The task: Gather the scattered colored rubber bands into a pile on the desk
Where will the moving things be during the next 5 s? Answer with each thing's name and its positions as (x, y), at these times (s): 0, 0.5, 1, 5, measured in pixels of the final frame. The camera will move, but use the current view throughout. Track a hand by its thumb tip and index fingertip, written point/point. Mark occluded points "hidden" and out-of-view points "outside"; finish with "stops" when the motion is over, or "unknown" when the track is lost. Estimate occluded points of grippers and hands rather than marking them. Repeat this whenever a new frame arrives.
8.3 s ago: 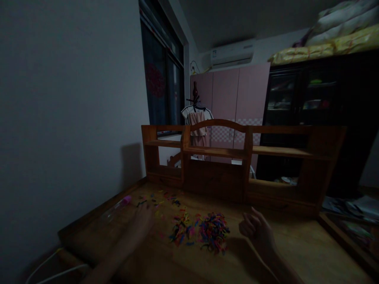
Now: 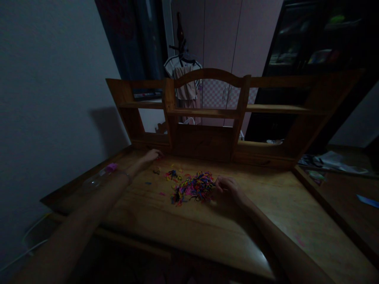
left hand: (165, 156)/(165, 156) (175, 162)/(179, 163) unknown
right hand: (219, 177)/(221, 190) (218, 180)/(219, 193) (214, 184)/(211, 182) (202, 196)/(199, 181)

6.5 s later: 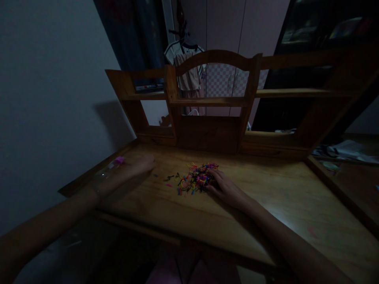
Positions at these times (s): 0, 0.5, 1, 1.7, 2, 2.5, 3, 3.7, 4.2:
clear plastic bottle with pink cap: (109, 168) (109, 168) (109, 168) (109, 168) (109, 168) (109, 168) (109, 168) (109, 168) (126, 159)
left hand: (157, 163)/(155, 166) (179, 172)/(179, 177) (173, 179)/(172, 183) (183, 181)/(188, 181) (175, 171)/(177, 171) (182, 174)/(181, 178) (194, 178)/(190, 187) (169, 145)/(168, 145) (138, 154)/(138, 156)

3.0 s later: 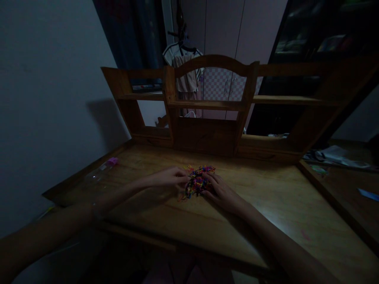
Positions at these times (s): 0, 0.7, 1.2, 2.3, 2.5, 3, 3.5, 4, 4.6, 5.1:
clear plastic bottle with pink cap: (101, 170) (101, 170) (121, 160) (238, 165) (236, 168) (237, 168) (240, 167) (240, 169) stops
left hand: (192, 181)/(187, 190) (166, 147)/(166, 146) (134, 155)/(134, 157) (188, 161)/(192, 158) (188, 163)/(194, 160) (187, 163)/(193, 162) (186, 162)/(191, 162) (187, 163)/(192, 163) stops
right hand: (205, 193)/(203, 174) (206, 192)/(204, 174) (207, 187)/(201, 175) (234, 167)/(238, 160) (234, 168)/(239, 159) (236, 164)/(239, 159) (242, 160)/(241, 158) (237, 171)/(237, 161) (238, 171)/(239, 162) (239, 171)/(241, 162)

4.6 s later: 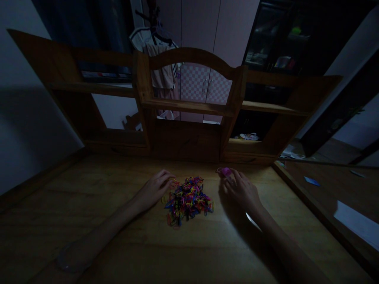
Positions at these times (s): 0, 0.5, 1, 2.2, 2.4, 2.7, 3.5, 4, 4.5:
pile of colored rubber bands: (188, 200) (188, 200) (188, 200) (177, 208) (176, 210) (173, 211) (193, 207) (212, 216) (211, 219)
left hand: (172, 180)/(177, 179) (172, 181)/(177, 180) (171, 176)/(176, 174) (170, 181)/(176, 181) (172, 186)/(179, 185) (171, 184)/(177, 183) (171, 187)/(176, 187) stops
right hand: (228, 181)/(228, 171) (229, 180)/(230, 171) (230, 175)/(231, 166) (174, 211)/(171, 198) (171, 227)/(167, 199) (169, 229)/(163, 208) (190, 216)/(189, 212) (207, 222)/(205, 219) (203, 228)/(201, 214)

